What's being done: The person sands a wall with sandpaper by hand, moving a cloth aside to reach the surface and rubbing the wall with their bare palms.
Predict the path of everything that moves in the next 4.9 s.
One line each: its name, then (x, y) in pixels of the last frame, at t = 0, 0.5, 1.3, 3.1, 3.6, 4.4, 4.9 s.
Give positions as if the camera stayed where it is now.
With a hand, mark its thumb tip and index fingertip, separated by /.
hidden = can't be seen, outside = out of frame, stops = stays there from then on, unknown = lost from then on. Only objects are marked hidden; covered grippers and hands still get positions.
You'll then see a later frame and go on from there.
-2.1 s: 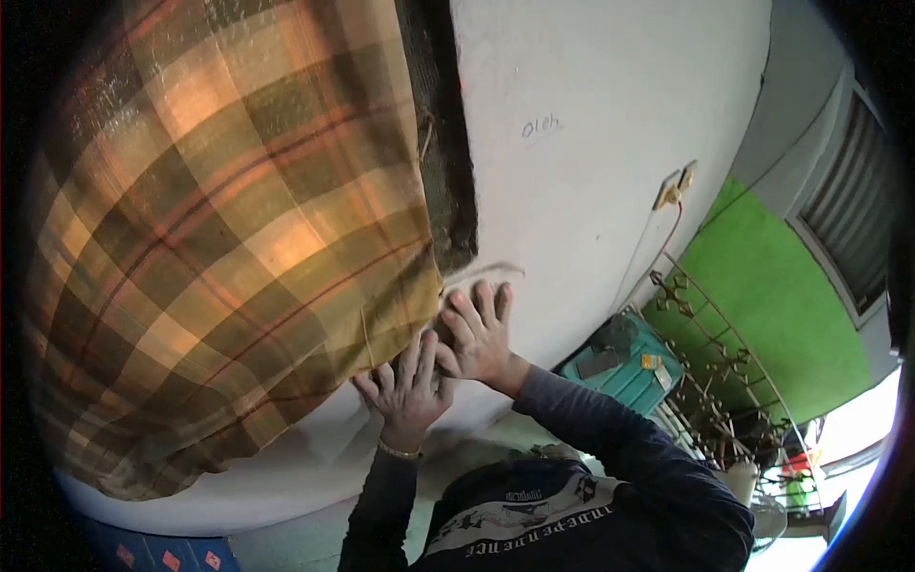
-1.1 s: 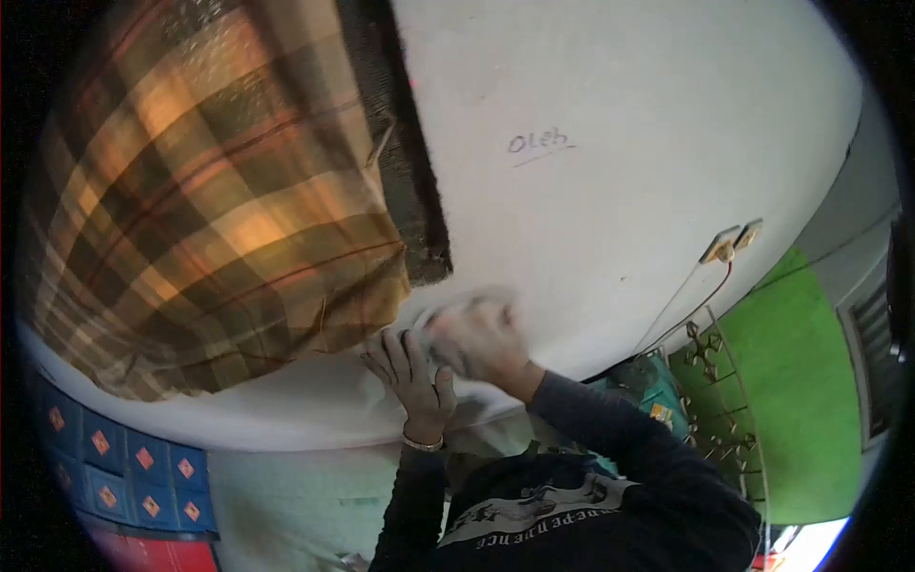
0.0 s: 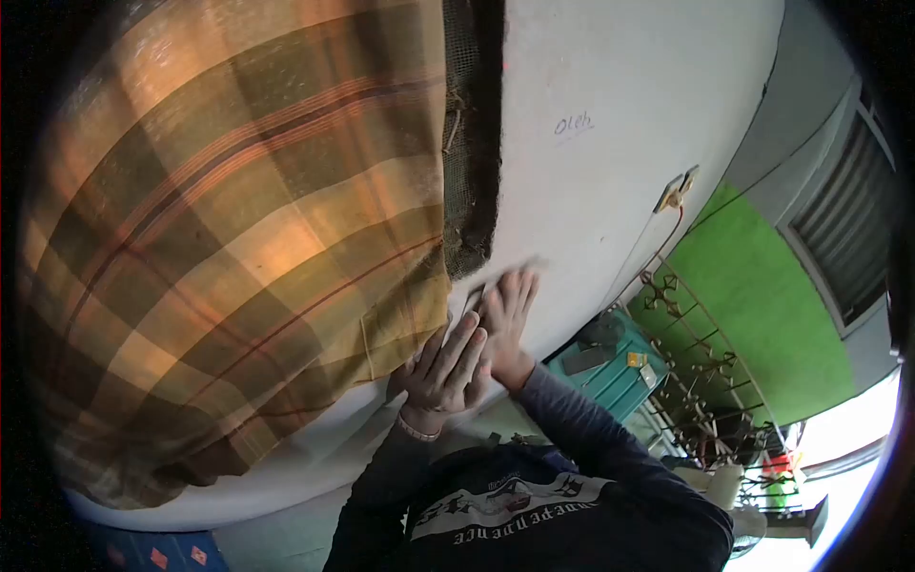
beige sandpaper sheet: (508, 286) (488, 301) (584, 220) (304, 436) (272, 450) (286, 436) (228, 468)
left hand: (483, 358)/(480, 325) (477, 355)/(453, 325) (469, 364)/(425, 339) (246, 448)/(241, 436) (233, 458)/(208, 447) (177, 482)/(167, 474) (159, 492)/(152, 481)
right hand: (458, 319)/(488, 280) (466, 342)/(452, 314) (533, 248)/(585, 201) (296, 439)/(294, 430) (259, 461)/(258, 453) (253, 429)/(278, 404) (206, 462)/(222, 446)

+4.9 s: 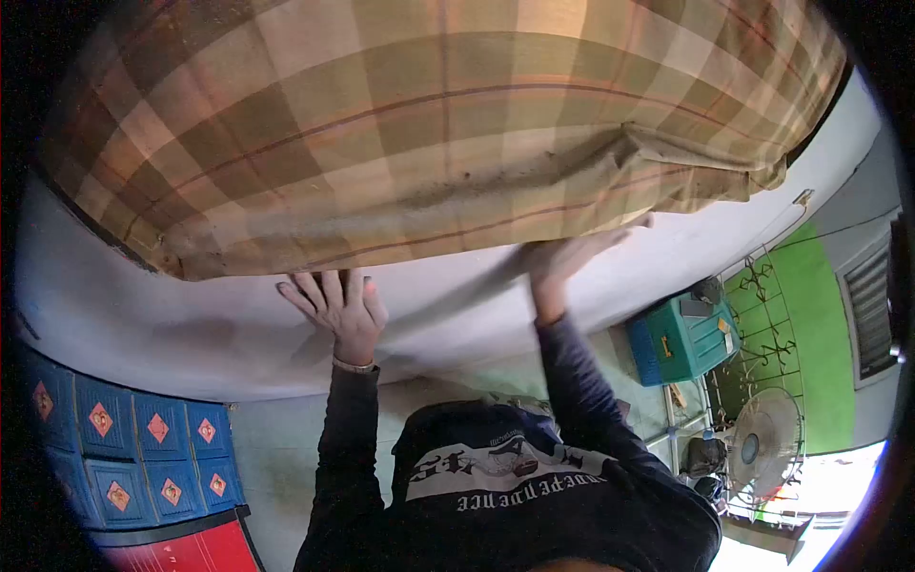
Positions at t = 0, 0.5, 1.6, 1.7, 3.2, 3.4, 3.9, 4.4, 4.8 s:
beige sandpaper sheet: (603, 233) (421, 281) (284, 281) (248, 293) (105, 295) (101, 313) (37, 276) (69, 312) hidden
left hand: (373, 277)/(353, 261) (345, 287)/(326, 264) (210, 305)/(195, 277) (208, 307)/(197, 280) (106, 324)/(99, 299) (100, 325)/(93, 301) (64, 320)/(58, 296) (68, 326)/(57, 305) (75, 328)/(64, 312)
right hand: (556, 226)/(594, 211) (404, 293)/(407, 272) (271, 302)/(271, 264) (251, 316)/(234, 281) (120, 316)/(101, 289) (110, 324)/(91, 299) (65, 301)/(43, 279) (84, 336)/(64, 321) (56, 331)/(38, 300)

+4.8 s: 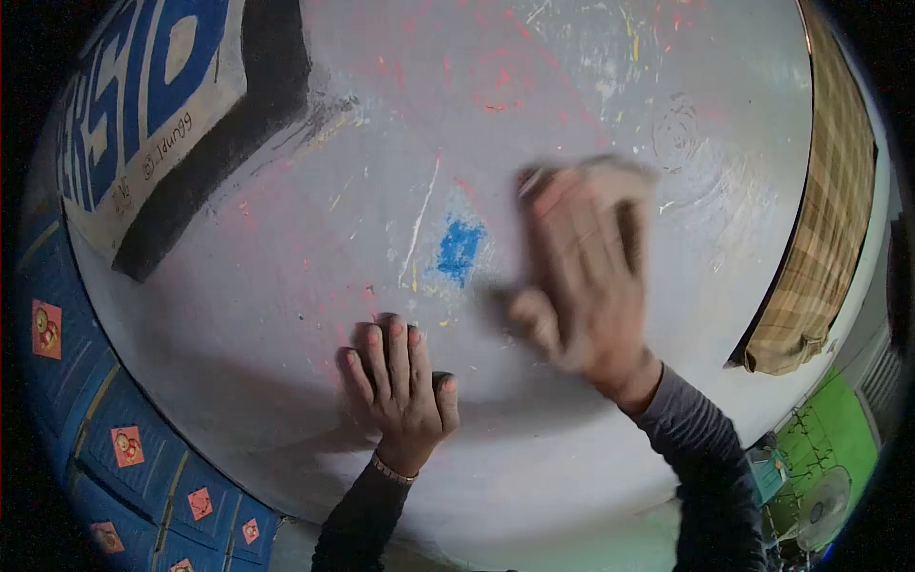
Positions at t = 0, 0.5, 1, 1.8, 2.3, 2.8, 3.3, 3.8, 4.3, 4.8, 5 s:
beige sandpaper sheet: (589, 207) (492, 232) (489, 294) (602, 290) (510, 343) (474, 344) (538, 182) (411, 301) (458, 225) (454, 254) (438, 300)
left hand: (450, 375)/(404, 328) (452, 380)/(403, 330) (444, 353)/(399, 291) unknown
right hand: (495, 356)/(492, 262) (464, 370)/(445, 277) (474, 347)/(453, 280) (508, 360)/(530, 301) (477, 396)/(490, 344) (449, 408)/(459, 327) (465, 310)/(452, 226) (436, 337)/(388, 262) (444, 328)/(412, 243) (438, 350)/(421, 255) (442, 355)/(417, 279)

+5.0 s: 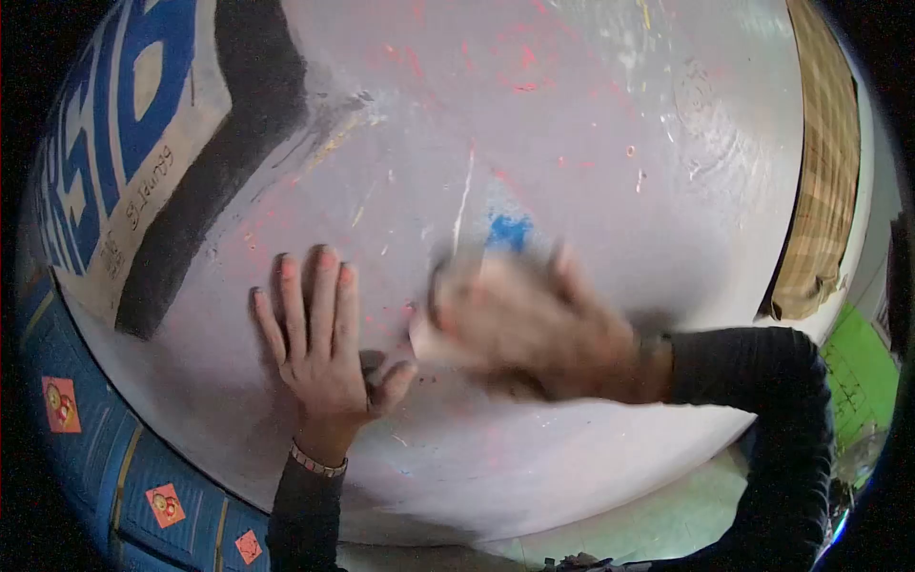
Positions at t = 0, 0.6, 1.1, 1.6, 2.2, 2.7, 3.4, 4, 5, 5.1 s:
beige sandpaper sheet: (483, 307) (461, 261) (461, 202) (489, 165) (590, 213) (688, 146) (769, 124) (770, 223) (661, 380) (715, 336)
left hand: (414, 347)/(345, 262) (469, 353)/(386, 216) (476, 350)/(381, 219) (464, 366)/(356, 218) (465, 350)/(361, 219) (578, 282)/(528, 123) (667, 178)/(664, 50) (681, 304)/(687, 227) (671, 376)/(644, 345) (667, 376)/(637, 348)
right hand: (494, 364)/(458, 290) (483, 344)/(437, 262) (478, 303)/(451, 200) (500, 275)/(472, 172) (595, 283)/(580, 205) (653, 214)/(665, 134) (753, 152)/(758, 99) (745, 284)/(751, 238) (661, 401)/(665, 367) (694, 365)/(706, 331)

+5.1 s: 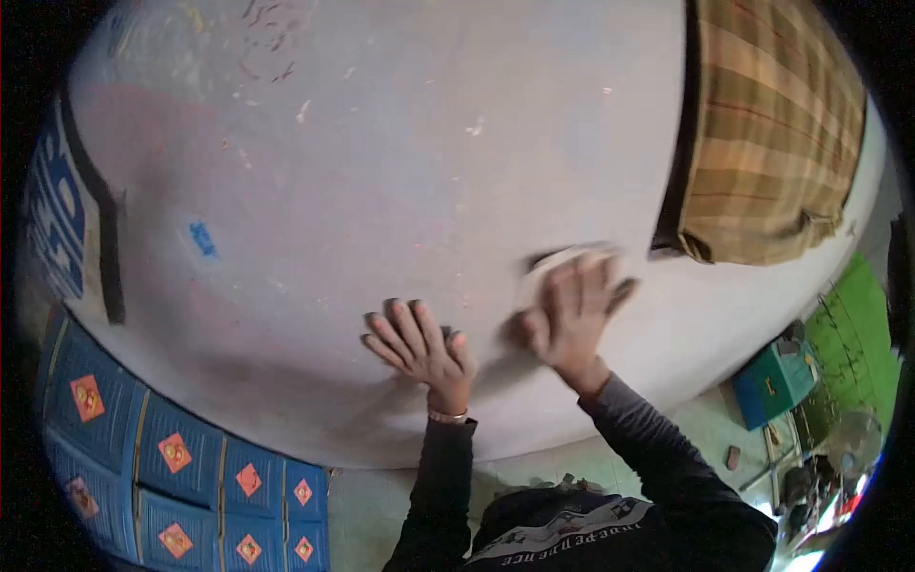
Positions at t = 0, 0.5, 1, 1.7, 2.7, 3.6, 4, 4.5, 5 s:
beige sandpaper sheet: (569, 279) (619, 289) (414, 314) (308, 315) (309, 334) (267, 355) (267, 353) (310, 338) (317, 342)
left hand: (459, 328)/(412, 293) (474, 326)/(440, 297) (296, 350)/(269, 326) (234, 355)/(211, 333) (226, 363)/(208, 337) (228, 375)/(218, 337) (238, 369)/(228, 338) stops
right hand: (532, 314)/(551, 271) (595, 291)/(633, 266) (396, 337)/(427, 289) (292, 333)/(321, 304) (276, 359)/(282, 329) (270, 368)/(268, 341) (267, 366)/(256, 342) (282, 357)/(288, 331) (287, 349)/(298, 327)

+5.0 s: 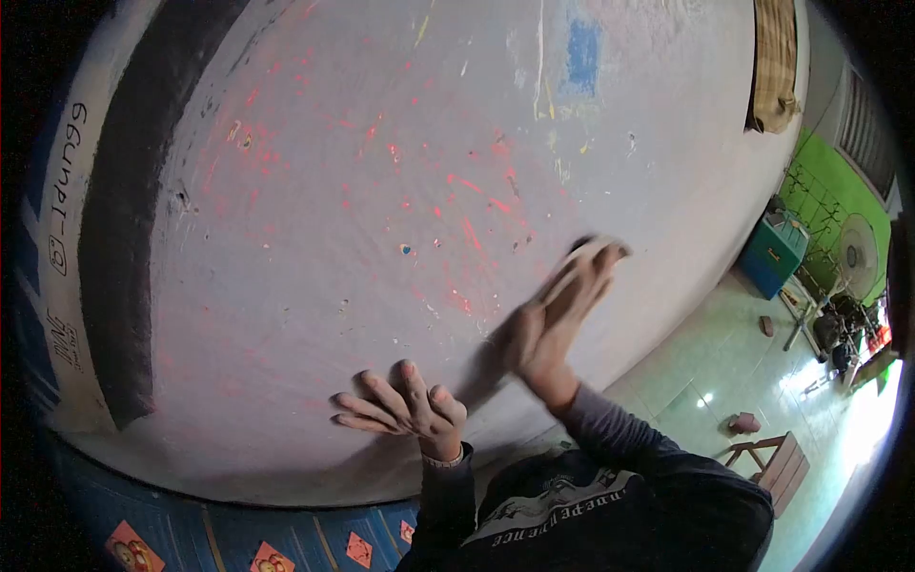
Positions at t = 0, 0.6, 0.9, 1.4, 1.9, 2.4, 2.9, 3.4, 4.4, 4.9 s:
beige sandpaper sheet: (586, 267) (527, 312) (569, 267) (372, 343) (279, 380) (241, 443) (254, 433) (264, 413) (275, 466) (269, 425)
left hand: (435, 387)/(397, 350) (395, 397)/(368, 389) (354, 423)/(313, 409) (264, 455)/(224, 433) (276, 502)/(262, 461) (281, 521)/(247, 486) (259, 523)/(217, 498) (245, 514)/(213, 490) (257, 516)/(222, 492) (270, 519)/(232, 500)
right hand: (505, 317)/(549, 262) (489, 349)/(499, 318) (510, 309)/(567, 258) (329, 388)/(343, 347) (269, 414)/(265, 381) (259, 461)/(229, 436) (266, 466)/(240, 443) (257, 450)/(237, 423) (283, 479)/(255, 459) (261, 464)/(235, 444)

